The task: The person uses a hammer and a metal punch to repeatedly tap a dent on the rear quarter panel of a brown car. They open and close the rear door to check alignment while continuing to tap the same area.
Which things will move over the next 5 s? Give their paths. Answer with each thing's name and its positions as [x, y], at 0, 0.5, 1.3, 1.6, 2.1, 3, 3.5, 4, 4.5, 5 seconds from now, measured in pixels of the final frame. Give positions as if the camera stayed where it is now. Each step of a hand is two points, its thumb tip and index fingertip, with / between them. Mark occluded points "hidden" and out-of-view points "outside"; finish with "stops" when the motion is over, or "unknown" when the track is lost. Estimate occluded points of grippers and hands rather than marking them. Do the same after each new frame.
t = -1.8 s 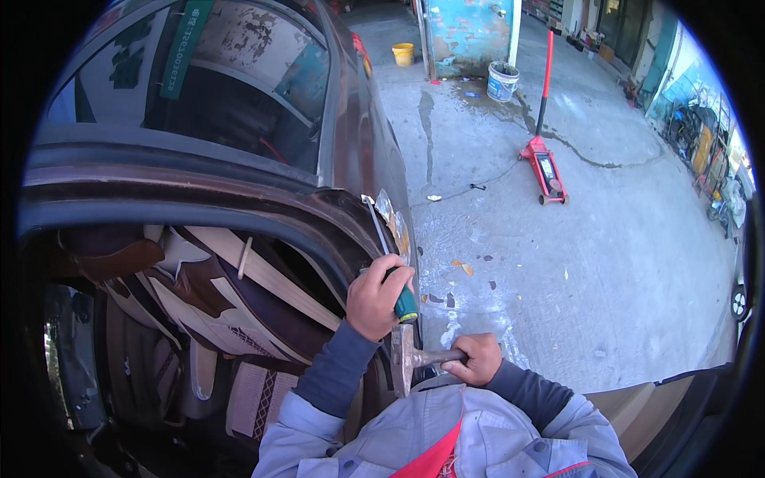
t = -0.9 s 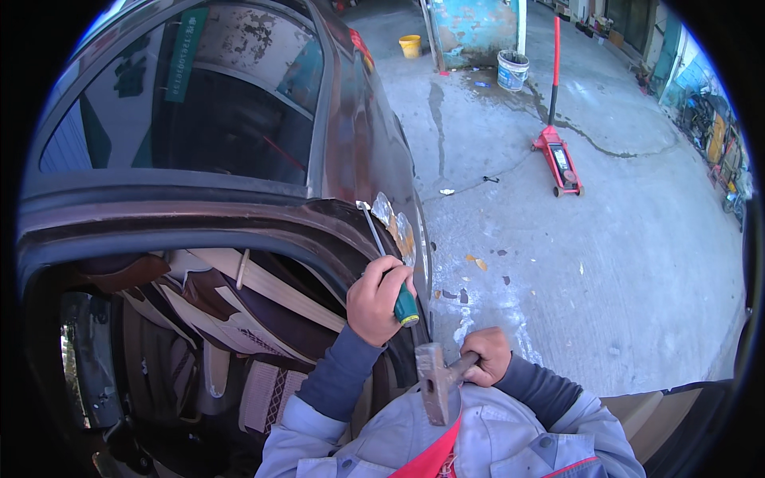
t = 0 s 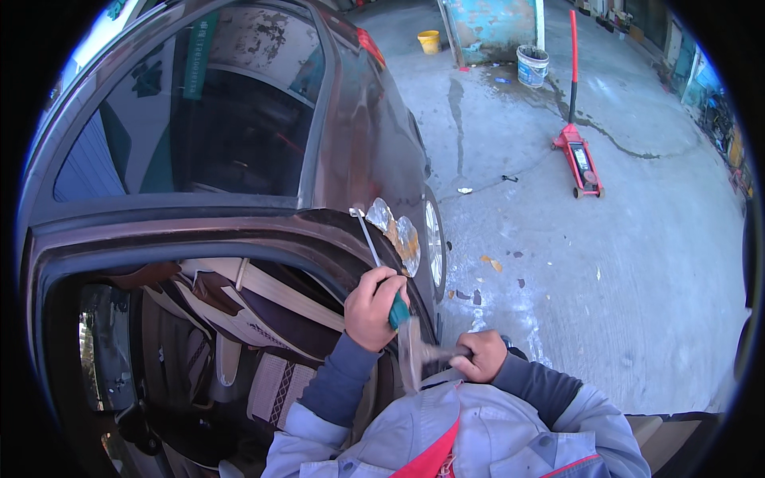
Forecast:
steel hammer with dark handle: [433, 354] [464, 327] [466, 320] [465, 315] [469, 312] [516, 296] [536, 300] [573, 253] [569, 222] [553, 137]
green-handled screwdriver (punch): [386, 281] [407, 285] [400, 278] [411, 282] [446, 344] [437, 376] [442, 348] [516, 273] [520, 219] [507, 142]
left hand: [402, 292]/[401, 278] [422, 308]/[425, 286] [419, 292]/[420, 276] [430, 295]/[429, 281] [464, 339]/[453, 328] [428, 370]/[437, 367] [437, 350]/[440, 341] [511, 270]/[511, 266] [515, 215]/[515, 216] [515, 142]/[508, 139]
right hand: [450, 365]/[466, 354] [475, 338]/[482, 341] [484, 328]/[490, 330] [486, 326]/[489, 329] [488, 332]/[496, 333] [518, 312]/[517, 316] [535, 307]/[534, 311] [567, 258]/[569, 263] [568, 224]/[569, 227] [550, 144]/[554, 148]

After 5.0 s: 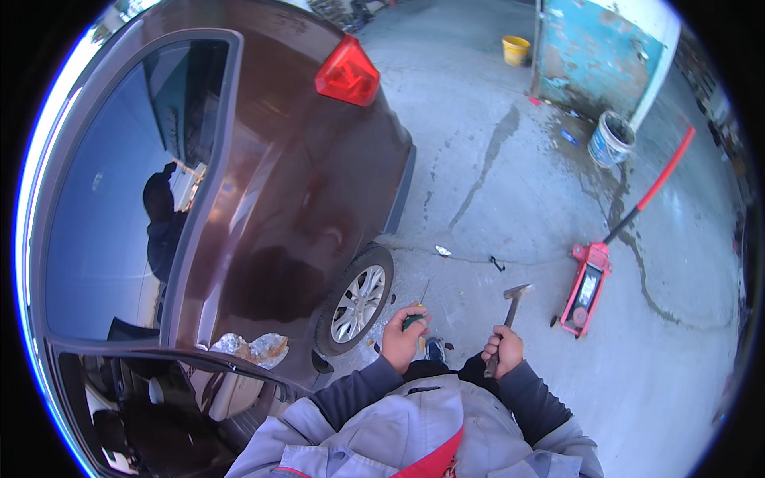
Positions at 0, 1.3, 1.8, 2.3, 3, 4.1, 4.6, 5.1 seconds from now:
steel hammer with dark handle: [509, 319] [476, 412] [482, 417] [489, 406] [464, 425] [413, 408] [408, 383] [422, 397]
green-handled screwdriver (punch): [415, 317] [491, 425] [499, 424] [507, 413] [484, 431] [431, 425] [418, 402] [427, 415]
brown rear car door: hidden outside outside outside [214, 447] [195, 431] [195, 431] [184, 420]
left hand: [422, 323]/[422, 311] outside outside outside [458, 470]/[455, 467] outside [310, 443]/[299, 442] [242, 396]/[230, 400]
right hand: [495, 326]/[496, 334] [479, 420]/[485, 426] [487, 422]/[495, 426] [494, 410]/[501, 416] [472, 427]/[482, 433] [419, 417]/[430, 424] [409, 392]/[415, 401] [422, 404]/[424, 413]

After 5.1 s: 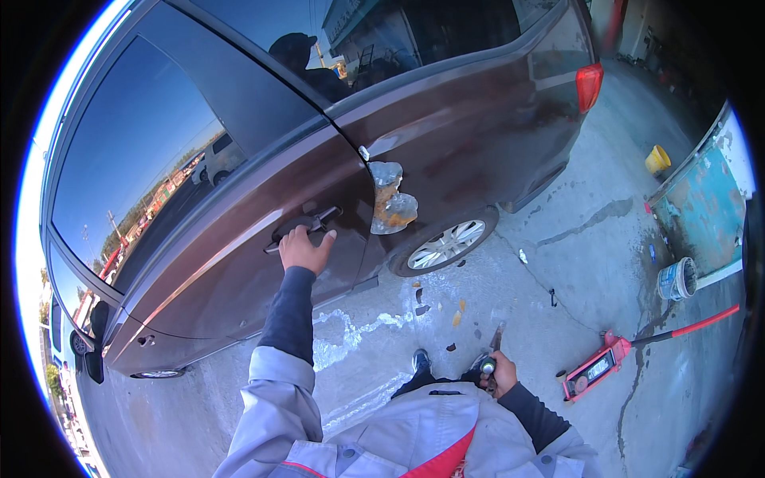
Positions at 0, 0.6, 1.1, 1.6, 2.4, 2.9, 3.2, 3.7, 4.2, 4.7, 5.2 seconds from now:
steel hammer with dark handle: [496, 345] [485, 322] [500, 332] [505, 337] [552, 311] [550, 342] [520, 380] [526, 400] [557, 352] [569, 320] [546, 337]
green-handled screwdriver (punch): [488, 364] [476, 346] [490, 352] [498, 355] [542, 329] [533, 365] [508, 399] [514, 420] [547, 376] [568, 346] [547, 359]
brown rear car door: [221, 221] [230, 217] [229, 218] [221, 226] [172, 292] [204, 222] [212, 208] [218, 212] [210, 227] [215, 223] [217, 221]
left hand: [333, 235]/[307, 232] [333, 256]/[313, 244] [326, 227]/[309, 224] [315, 232]/[296, 223] [294, 340]/[281, 324] [303, 226]/[281, 220] [316, 232]/[294, 214] [324, 233]/[299, 215] [383, 284]/[366, 274] [331, 227]/[297, 214] [329, 249]/[303, 238]
right hand: [491, 352]/[487, 361] [482, 332]/[476, 342] [495, 339]/[490, 348] [502, 342]/[496, 352] [544, 317]/[542, 328] [539, 351]/[533, 362] [514, 388]/[508, 397] [521, 408]/[513, 419] [551, 363]/[546, 372] [568, 333]/[567, 343] [548, 347]/[546, 356]

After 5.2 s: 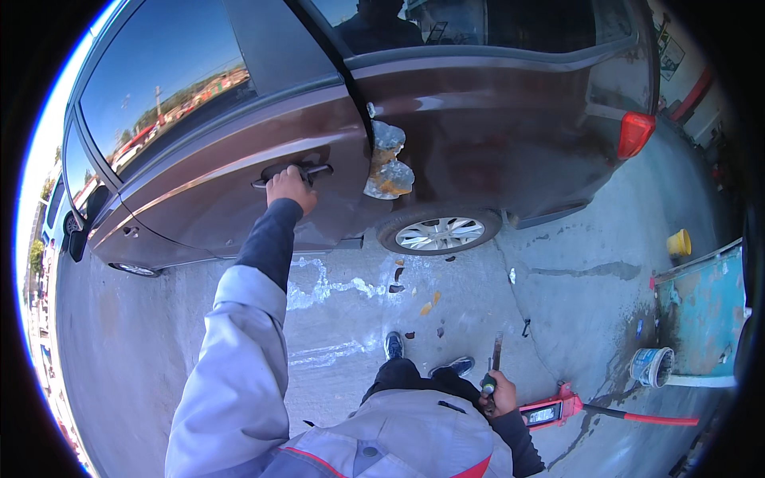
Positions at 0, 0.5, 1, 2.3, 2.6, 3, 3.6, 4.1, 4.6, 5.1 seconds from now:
steel hammer with dark handle: [496, 360] [445, 318] [425, 329] [390, 272] [434, 228] [476, 199] [474, 213] [474, 218] [490, 232] [460, 223]
green-handled screwdriver (punch): [489, 382] [451, 345] [438, 349] [407, 311] [418, 289] [403, 240] [403, 199] [406, 203] [407, 201] [397, 201]
brown rear car door: [227, 137] [166, 295] [155, 344] [164, 313] stops
left hand: [314, 192]/[295, 174] [210, 397]/[226, 387] outside/[200, 474] [406, 287]/[411, 301] [421, 263]/[427, 274] [396, 226]/[402, 231] [393, 189]/[398, 188] [393, 191]/[399, 192] [395, 189]/[400, 191] [389, 192]/[393, 192]
right hand: [493, 371]/[488, 380] [446, 331]/[448, 343] [428, 337]/[435, 348] [396, 291]/[404, 301] [450, 252]/[449, 255] [468, 240]/[477, 247] [474, 238]/[485, 257] [478, 235]/[480, 259] [478, 243]/[478, 263] [469, 240]/[478, 266]

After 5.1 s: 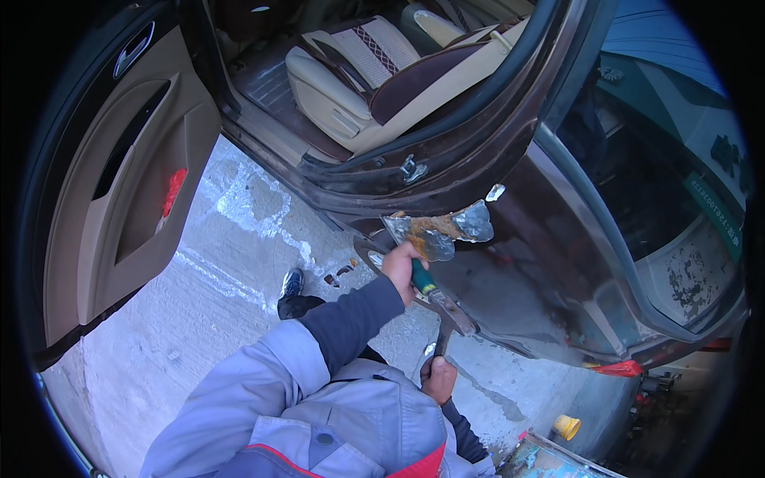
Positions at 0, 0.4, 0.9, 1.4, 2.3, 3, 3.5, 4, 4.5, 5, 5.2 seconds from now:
steel hammer with dark handle: [445, 332] [452, 331] [458, 341] [447, 323] [445, 320] [456, 346] [450, 342] [435, 322] [447, 322] [429, 336] [450, 341]

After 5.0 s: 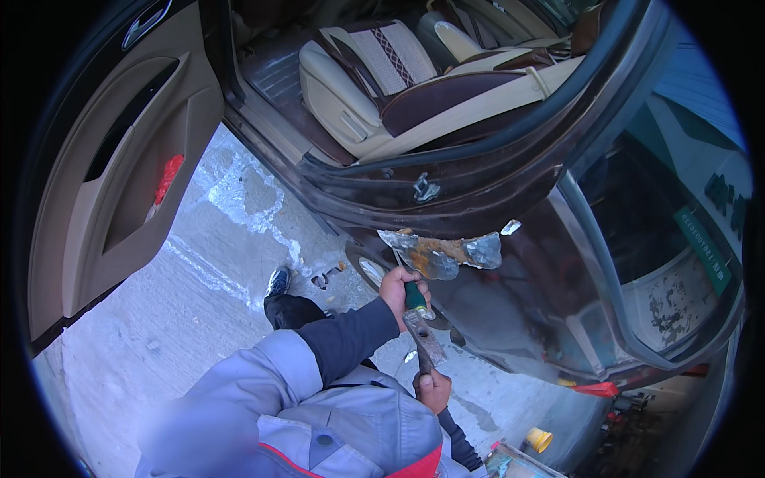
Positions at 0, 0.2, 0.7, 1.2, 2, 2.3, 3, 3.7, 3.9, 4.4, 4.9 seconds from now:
steel hammer with dark handle: [424, 351] [445, 357] [446, 354] [477, 362] [460, 354] [465, 359] [476, 368] [451, 344] [444, 344] [447, 358] [443, 347]
green-handled screwdriver (punch): [410, 288] [419, 293] [430, 292] [432, 296] [433, 300] [436, 301] [434, 300] [417, 303] [409, 297] [415, 289] [411, 290]
left hand: [413, 273]/[417, 277] [418, 276]/[421, 281] [428, 277]/[431, 280] [429, 279]/[432, 281] [431, 280]/[432, 284] [429, 278]/[431, 281] [431, 278]/[432, 283] [418, 285]/[418, 288] [411, 280]/[411, 283] [413, 268]/[414, 273] [411, 270]/[412, 274]
right hand: [427, 378]/[417, 384] [437, 381]/[423, 385] [441, 379]/[426, 386] [459, 384]/[434, 391] [456, 388]/[431, 395] [452, 384]/[431, 395] [459, 389]/[435, 392] [444, 372]/[424, 391] [441, 370]/[423, 390] stops

